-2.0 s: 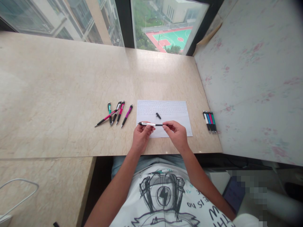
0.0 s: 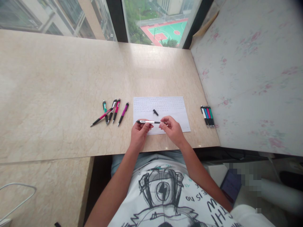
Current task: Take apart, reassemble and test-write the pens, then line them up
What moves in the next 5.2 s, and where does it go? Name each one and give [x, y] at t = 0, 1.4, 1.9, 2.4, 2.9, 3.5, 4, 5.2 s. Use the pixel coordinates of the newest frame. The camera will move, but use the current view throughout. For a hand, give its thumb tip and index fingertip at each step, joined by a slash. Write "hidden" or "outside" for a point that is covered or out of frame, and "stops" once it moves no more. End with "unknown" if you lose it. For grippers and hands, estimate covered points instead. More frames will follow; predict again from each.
black rubber grip sleeve: [156, 113] [156, 113] [161, 112] [170, 122] [170, 122] [157, 122] [157, 121] [161, 118]
small metal pen tip: [153, 113] [153, 113] [153, 113] [153, 113] [153, 113] [153, 113] [157, 115] [167, 119]
right hand: [161, 123]/[161, 123] [159, 116]/[159, 111] [164, 115]/[165, 115] [173, 123]/[172, 122] [173, 123]/[172, 122] [160, 125]/[158, 119] [157, 116]/[156, 117] [168, 120]/[168, 120]

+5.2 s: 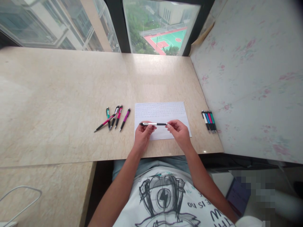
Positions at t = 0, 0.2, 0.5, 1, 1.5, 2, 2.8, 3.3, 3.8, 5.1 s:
white and black pen: [153, 124] [154, 125] [155, 125] [153, 124] [154, 124] [155, 125] [176, 117] [179, 117] [181, 117] [181, 112]
black rubber grip sleeve: [161, 124] [162, 126] [163, 127] [161, 125] [162, 125] [162, 128] [171, 124] [173, 122] [174, 121] [175, 116]
small metal pen tip: [167, 125] [168, 127] [169, 128] [167, 125] [167, 126] [167, 127] [167, 127] [170, 126] [170, 125] [172, 119]
right hand: [167, 125]/[168, 125] [168, 124]/[167, 130] [170, 121]/[168, 122] [168, 124]/[168, 131] [168, 123]/[170, 133] [159, 130]/[157, 127] [173, 121]/[185, 108] [177, 120]/[189, 109] [178, 120]/[191, 109] [179, 114]/[191, 106]

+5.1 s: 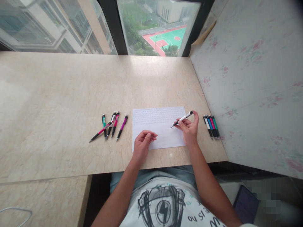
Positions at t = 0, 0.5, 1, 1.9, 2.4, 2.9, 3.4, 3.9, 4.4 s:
white and black pen: [182, 119] [182, 118] [184, 116] [184, 123] [183, 122] [184, 122] [184, 122] [190, 120] [182, 122]
black rubber grip sleeve: [176, 123] [176, 123] [177, 121] [176, 122] [175, 122] [177, 121] [177, 122] [181, 118] [181, 130]
small metal pen tip: [172, 126] [172, 126] [173, 124] [171, 121] [171, 121] [172, 121] [172, 122] [177, 117] [180, 135]
right hand: [180, 121]/[193, 111] [180, 121]/[193, 110] [180, 119]/[195, 109] [173, 117]/[176, 124] [173, 117]/[176, 125] [175, 116]/[177, 125] [175, 117]/[178, 125] [181, 113]/[180, 116] [179, 119]/[186, 109]

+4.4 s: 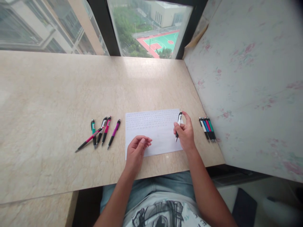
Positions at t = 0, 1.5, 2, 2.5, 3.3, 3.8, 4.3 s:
white and black pen: [178, 125] [195, 127] [200, 126] stops
right hand: [175, 123]/[182, 112] [196, 127]/[195, 128] [203, 127]/[202, 128] stops

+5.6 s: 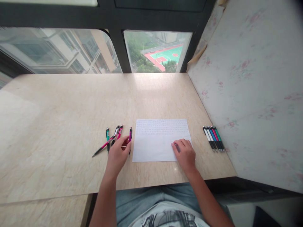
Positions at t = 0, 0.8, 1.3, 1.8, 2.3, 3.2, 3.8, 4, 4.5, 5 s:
purple and black pen: [130, 139] [154, 143] [151, 141] [156, 140] [152, 143] [150, 142] [140, 141] [139, 140] [141, 141] [149, 143]
black rubber grip sleeve: [130, 149] [163, 143] [160, 142] [165, 141] [160, 143] [158, 142] [148, 140] [147, 139] [150, 140] [158, 145]
small metal pen tip: hidden [169, 144] [166, 142] [166, 142] [166, 142] [164, 141] [159, 138] [157, 137] [153, 134] [153, 134]
left hand: [133, 142]/[131, 137] [155, 145]/[153, 143] [153, 143]/[151, 139] [156, 140]/[158, 138] [152, 143]/[153, 142] [151, 142]/[152, 140] [139, 140]/[141, 138] [140, 140]/[141, 139] [142, 141]/[143, 139] [151, 144]/[150, 142]
right hand: [174, 144]/[173, 144] [172, 139]/[170, 148] [166, 141]/[166, 148] [170, 137]/[171, 148] [166, 145]/[165, 144] [166, 141]/[165, 145] [159, 137]/[157, 137] [156, 135]/[154, 135] [162, 137]/[159, 136] [162, 146]/[161, 147]

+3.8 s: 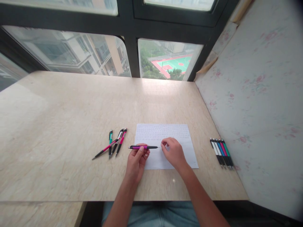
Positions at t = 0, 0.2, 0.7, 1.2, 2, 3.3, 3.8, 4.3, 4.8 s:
purple and black pen: [144, 148] [144, 147] [146, 148] [153, 151] [146, 147] [153, 152] [154, 153] stops
black rubber grip sleeve: [152, 147] [152, 147] [154, 148] [162, 154] [160, 143] stops
small metal pen tip: [164, 146] [162, 145] [158, 142] stops
left hand: [143, 147]/[144, 145] [144, 147]/[145, 145] [146, 148]/[147, 145] [155, 152]/[153, 150] [147, 148]/[145, 145] [155, 152]/[152, 152] [156, 153]/[154, 152] stops
right hand: [164, 144]/[161, 145] [160, 142]/[158, 142] [167, 146]/[164, 143] [167, 156]/[165, 157] [164, 142]/[161, 141] [164, 155]/[164, 153] [168, 154]/[167, 154] [169, 154]/[168, 154] [170, 153]/[169, 155]

